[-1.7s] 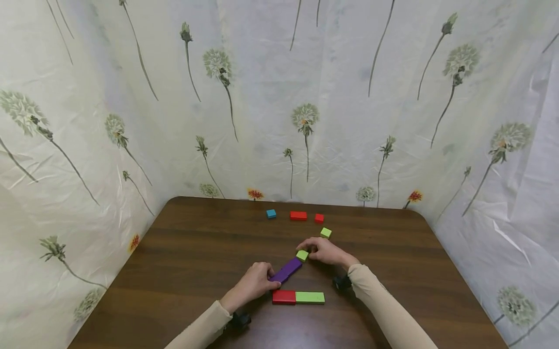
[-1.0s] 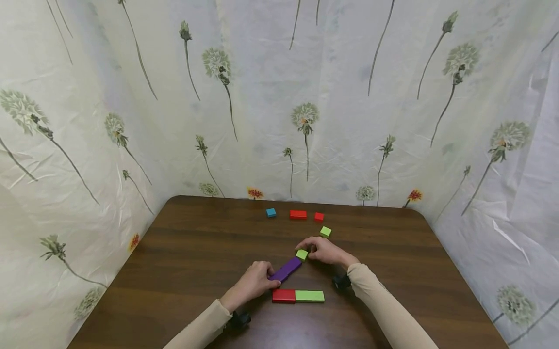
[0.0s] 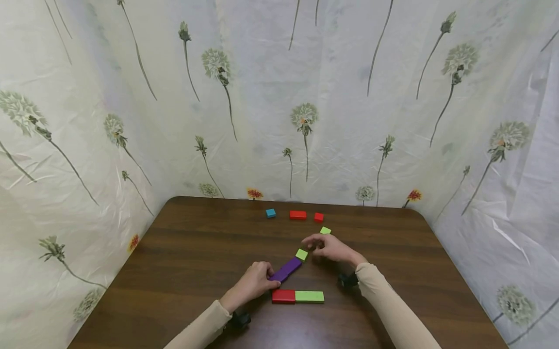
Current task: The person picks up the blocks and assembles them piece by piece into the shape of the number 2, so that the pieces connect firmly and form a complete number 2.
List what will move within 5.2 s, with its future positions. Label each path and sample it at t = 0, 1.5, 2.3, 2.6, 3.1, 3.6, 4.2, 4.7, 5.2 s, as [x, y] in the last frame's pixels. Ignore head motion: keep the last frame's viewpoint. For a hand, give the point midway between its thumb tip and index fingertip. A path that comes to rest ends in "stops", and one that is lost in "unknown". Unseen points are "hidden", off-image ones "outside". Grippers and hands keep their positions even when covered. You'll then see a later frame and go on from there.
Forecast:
small lime green square block: [325, 231] [325, 231] [325, 232] [324, 233] [323, 234] [319, 237] [311, 241] [308, 242] [306, 243]
right hand: [318, 245] [337, 228] [336, 230] [335, 230] [333, 232] [330, 235] [322, 238] stops

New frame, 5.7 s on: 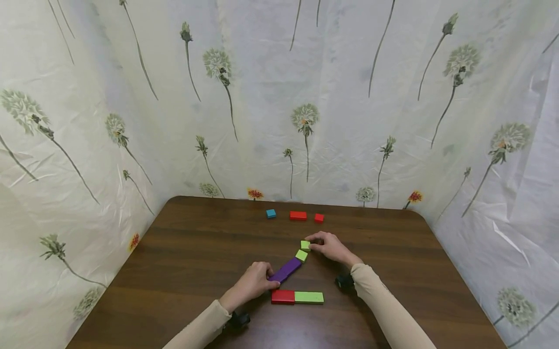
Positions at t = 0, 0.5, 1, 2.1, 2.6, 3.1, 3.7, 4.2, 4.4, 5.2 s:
right hand: [317, 240] [316, 241] [315, 241] [315, 241] [316, 241] [319, 233] [324, 228] [331, 223] [333, 220] [335, 214]

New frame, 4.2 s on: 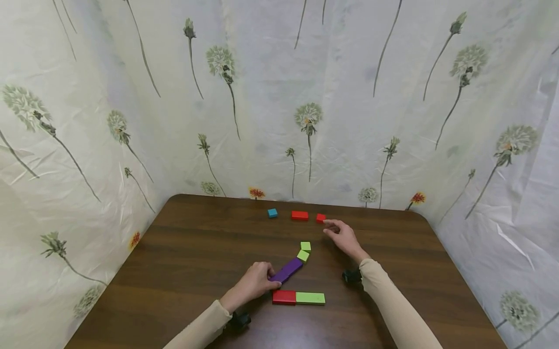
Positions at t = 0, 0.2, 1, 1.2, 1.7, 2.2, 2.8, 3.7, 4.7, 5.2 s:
small red square block: [321, 218] [321, 218] [321, 218] [321, 218] [321, 218] [321, 218] [321, 220] [313, 230] [307, 233] [306, 235]
right hand: [333, 224] [335, 220] [337, 215] [337, 214] [333, 213] [332, 214] [332, 217] [324, 225] [319, 229] [317, 230]

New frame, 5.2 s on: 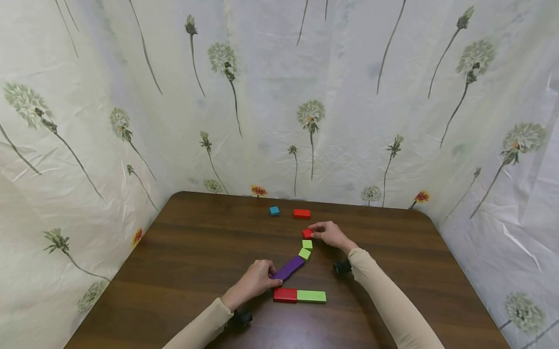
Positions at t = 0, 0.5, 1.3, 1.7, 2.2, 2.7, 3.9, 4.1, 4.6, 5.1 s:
left hand: [290, 275] [290, 275] [290, 275] [290, 275] [290, 275] [290, 275] [291, 272] [287, 266] [285, 238] [296, 210]
right hand: [319, 229] [317, 230] [317, 231] [317, 230] [320, 226] [323, 225] [321, 235] [321, 235] [318, 239] [318, 241]

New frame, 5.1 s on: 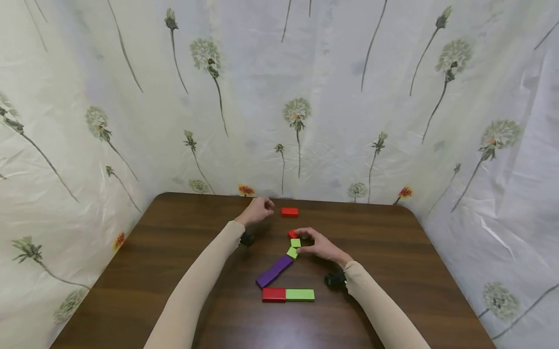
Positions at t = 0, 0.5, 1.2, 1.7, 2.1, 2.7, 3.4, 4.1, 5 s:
red rectangular block: [290, 211] [290, 211] [290, 212] [291, 210] [291, 210] [287, 214] [286, 222] [286, 226] hidden
left hand: [284, 209] [291, 204] [297, 209] [298, 210] [297, 210] [293, 213] [292, 220] [293, 223] unknown

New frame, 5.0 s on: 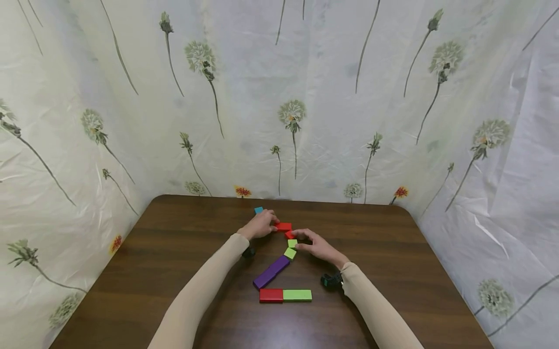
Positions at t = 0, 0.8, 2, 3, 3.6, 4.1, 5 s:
small blue square block: [259, 210] [259, 210] [259, 210] [260, 211] [259, 212] [259, 216] [265, 224]

